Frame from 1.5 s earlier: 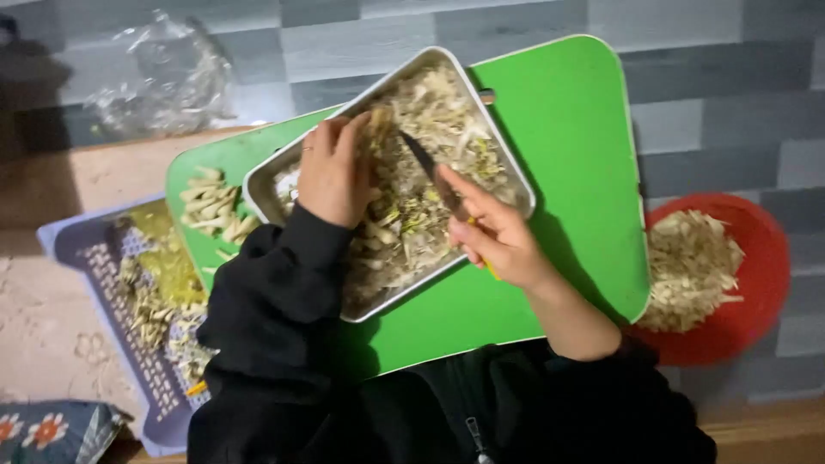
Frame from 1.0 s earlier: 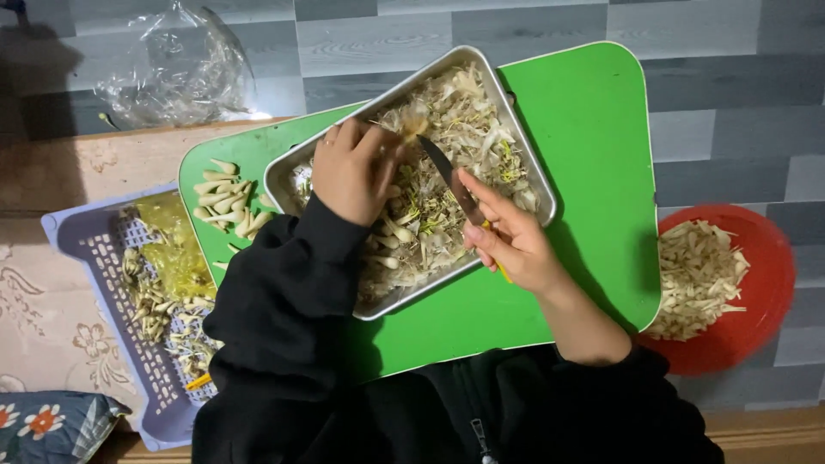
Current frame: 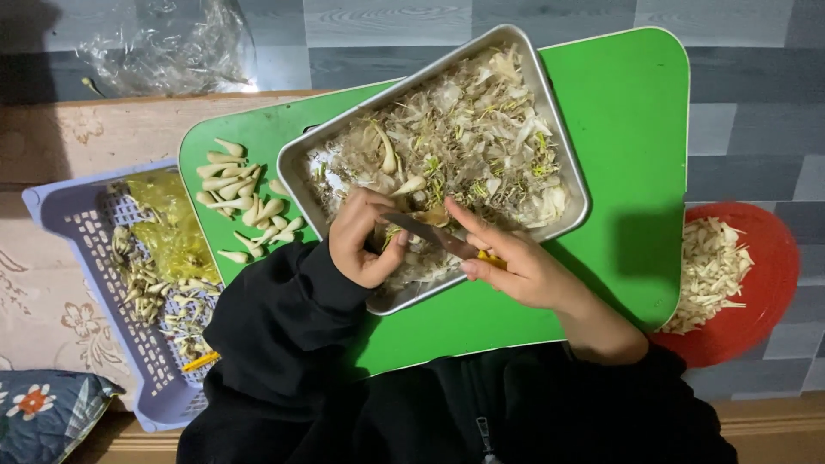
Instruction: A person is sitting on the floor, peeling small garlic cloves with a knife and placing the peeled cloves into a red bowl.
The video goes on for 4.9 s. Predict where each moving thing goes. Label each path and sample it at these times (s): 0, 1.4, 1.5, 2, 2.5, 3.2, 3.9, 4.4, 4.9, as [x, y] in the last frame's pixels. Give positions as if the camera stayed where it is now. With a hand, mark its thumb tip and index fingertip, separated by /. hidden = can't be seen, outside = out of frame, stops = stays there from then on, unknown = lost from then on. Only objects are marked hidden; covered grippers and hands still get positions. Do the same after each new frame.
yellow-handled knife: [446, 240] [462, 246] [462, 246] [449, 255] [441, 252] [461, 248] [445, 262] [453, 260] [461, 258]
curved garlic clove: [419, 222] [419, 226] [420, 226] [404, 236] [411, 229] [435, 247] [421, 229] [426, 233] [431, 239]
left hand: [406, 228]/[402, 228] [427, 234]/[419, 223] [426, 232]/[418, 223] [421, 232]/[412, 234] [420, 238]/[413, 245] [441, 251]/[433, 243] [414, 231]/[412, 232] [422, 234]/[409, 243] [434, 243]/[417, 249]
right hand: [465, 265]/[447, 199] [473, 254]/[443, 215] [472, 254]/[442, 216] [462, 267]/[440, 209] [460, 268]/[438, 221] [471, 251]/[465, 217] [460, 277]/[440, 216] [467, 269]/[442, 224] [468, 259]/[445, 221]

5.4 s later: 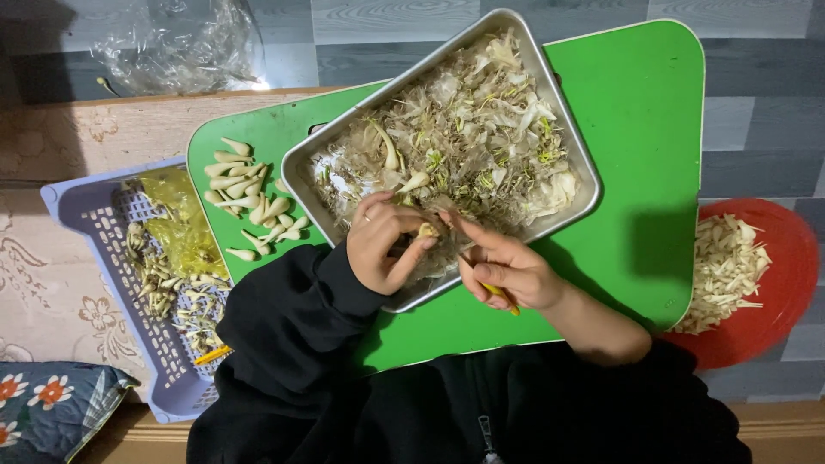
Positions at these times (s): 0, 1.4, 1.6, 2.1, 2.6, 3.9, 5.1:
yellow-handled knife: [474, 264] [459, 261] [456, 257] [448, 261] [470, 264] [443, 260] [463, 245]
curved garlic clove: [427, 231] [495, 157] stops
small garlic clove: hidden [434, 237] [436, 231] [429, 239] [444, 261] [429, 244] [427, 236]
left hand: [437, 235]/[427, 232] [416, 242]/[427, 243] [421, 238]/[430, 239] [409, 248]/[434, 235] [448, 268]/[451, 253] [423, 243]/[429, 249] [427, 238]/[429, 228]
right hand: [478, 267]/[448, 212] [477, 275]/[448, 229] [478, 271]/[451, 228] [469, 276]/[443, 241] [471, 259]/[446, 224] [462, 277]/[440, 241] [473, 262]/[458, 256]

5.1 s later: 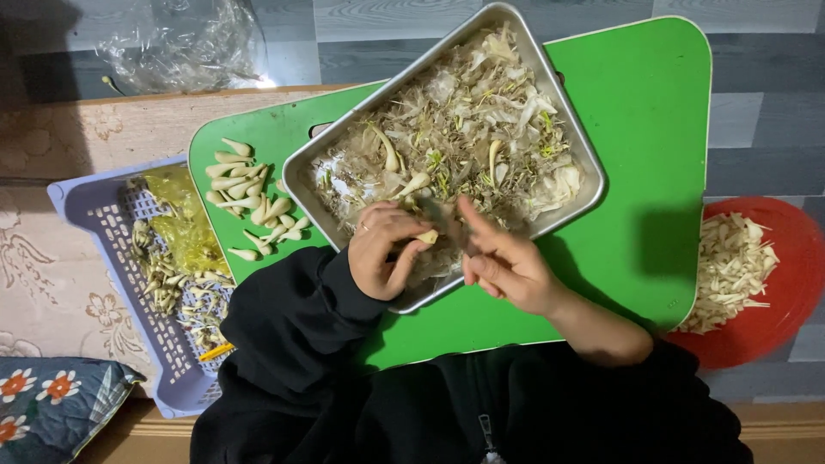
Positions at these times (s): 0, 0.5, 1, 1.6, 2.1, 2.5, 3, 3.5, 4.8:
yellow-handled knife: [464, 245] [448, 261] [446, 264] [443, 255] [469, 239] [465, 244] [440, 258] [443, 252] [445, 264]
left hand: [427, 237]/[429, 228] [418, 235]/[430, 241] [414, 238]/[431, 242] [423, 237]/[432, 243] [427, 240]/[431, 231] [418, 236]/[423, 226] [411, 239]/[426, 232] [420, 237]/[433, 235] [403, 246]/[388, 246]
right hand: [474, 262]/[458, 255] [467, 277]/[442, 231] [466, 280]/[439, 240] [458, 271]/[436, 237] [480, 253]/[465, 206] [475, 256]/[463, 195] [461, 276]/[439, 229] [464, 267]/[437, 230] [466, 276]/[439, 228]

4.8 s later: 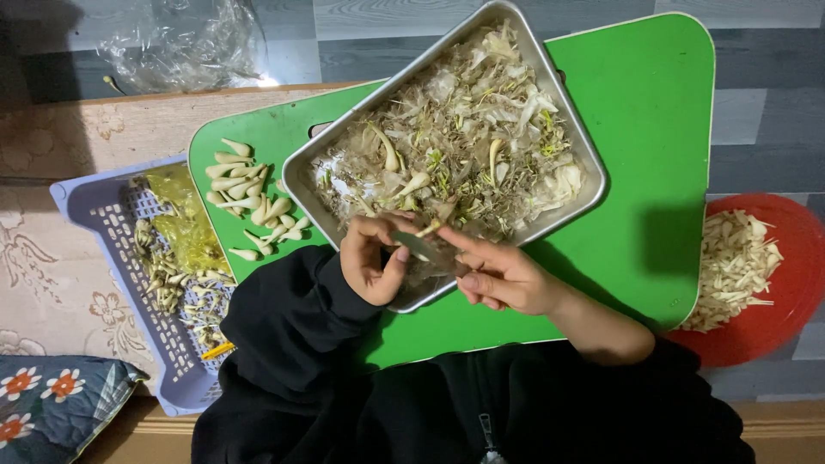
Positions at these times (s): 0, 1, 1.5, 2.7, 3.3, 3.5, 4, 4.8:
yellow-handled knife: [446, 263] [444, 276] [472, 235] [490, 247] [462, 186] [446, 186] stops
red plastic bowl of peeled garlic: [745, 278] [745, 278] [745, 278] [745, 278] [745, 278] [745, 278] [699, 275] [742, 54]
left hand: [403, 246]/[388, 246] [436, 276]/[442, 272] [441, 281]/[447, 276] [262, 213]/[227, 171] [265, 232]/[237, 199] [255, 232]/[239, 205] [260, 227]/[264, 207] [327, 364]/[292, 285]
right hand: [467, 276]/[440, 227] [469, 293]/[448, 258] [481, 250]/[460, 205] [482, 233]/[465, 181] [530, 253]/[541, 207] [781, 280]/[812, 292] [616, 323]/[632, 318] [767, 248]/[766, 241]

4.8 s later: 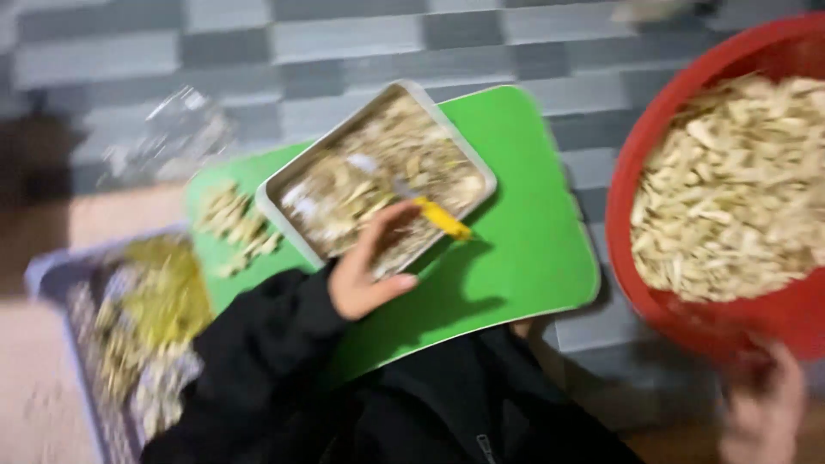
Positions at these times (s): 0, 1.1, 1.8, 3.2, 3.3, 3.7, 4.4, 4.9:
yellow-handled knife: [423, 206] [423, 206] [423, 206] [423, 206] [423, 206] [423, 206] [526, 213] [520, 217]
red plastic bowl of peeled garlic: [761, 193] [108, 200] [206, 191] [205, 185] stops
peeled garlic clove with thin stem: [305, 196] [305, 196] [305, 196] [305, 196] [305, 196] [265, 190] hidden hidden
plump peeled garlic clove: hidden [350, 145] [350, 145] [350, 145] [350, 145] [350, 145] [292, 141] hidden
left hand: [411, 280]/[408, 205] [167, 281]/[164, 255] [239, 264]/[242, 254] [181, 191]/[176, 168] [198, 183]/[192, 159] [273, 183]/[265, 178] [302, 154]/[299, 139] [436, 150]/[446, 141]
right hand: [758, 351]/[758, 345] [650, 273]/[637, 190] [655, 226]/[665, 181] [586, 207]/[596, 175] [585, 207]/[594, 175] [593, 203]/[603, 172] [523, 224]/[534, 181] [533, 224]/[543, 176]

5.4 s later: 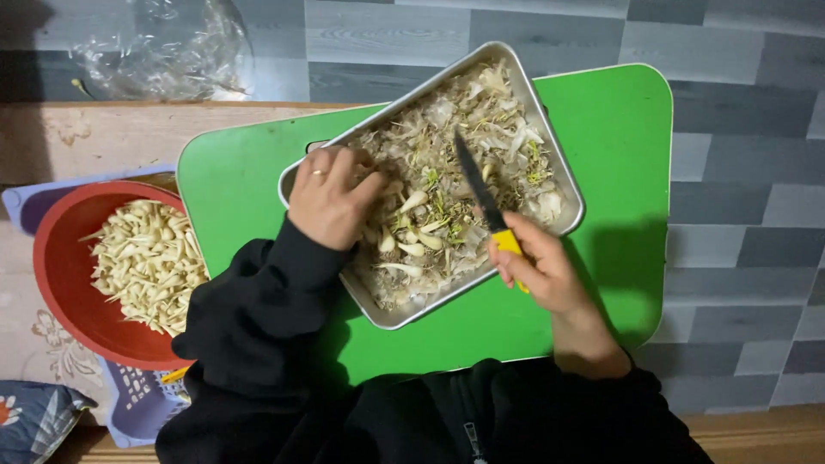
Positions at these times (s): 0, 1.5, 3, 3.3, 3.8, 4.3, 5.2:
yellow-handled knife: [492, 215] [460, 259] [483, 268] [446, 287] [436, 300] [440, 300] [446, 298]
unpeeled garlic clove: hidden hidden hidden [412, 272] [410, 279] [417, 283] [415, 297]
left hand: [390, 177]/[376, 186] [418, 248]/[419, 234] [444, 290]/[430, 288] [416, 283]/[415, 263] [403, 282]/[410, 270] [412, 289]/[415, 282] [416, 306]/[416, 306]
right hand: [502, 252]/[489, 209] [473, 295]/[457, 254] [473, 297]/[468, 261] [449, 315]/[438, 271] [441, 329]/[426, 275] [445, 326]/[426, 281] [452, 323]/[439, 291]

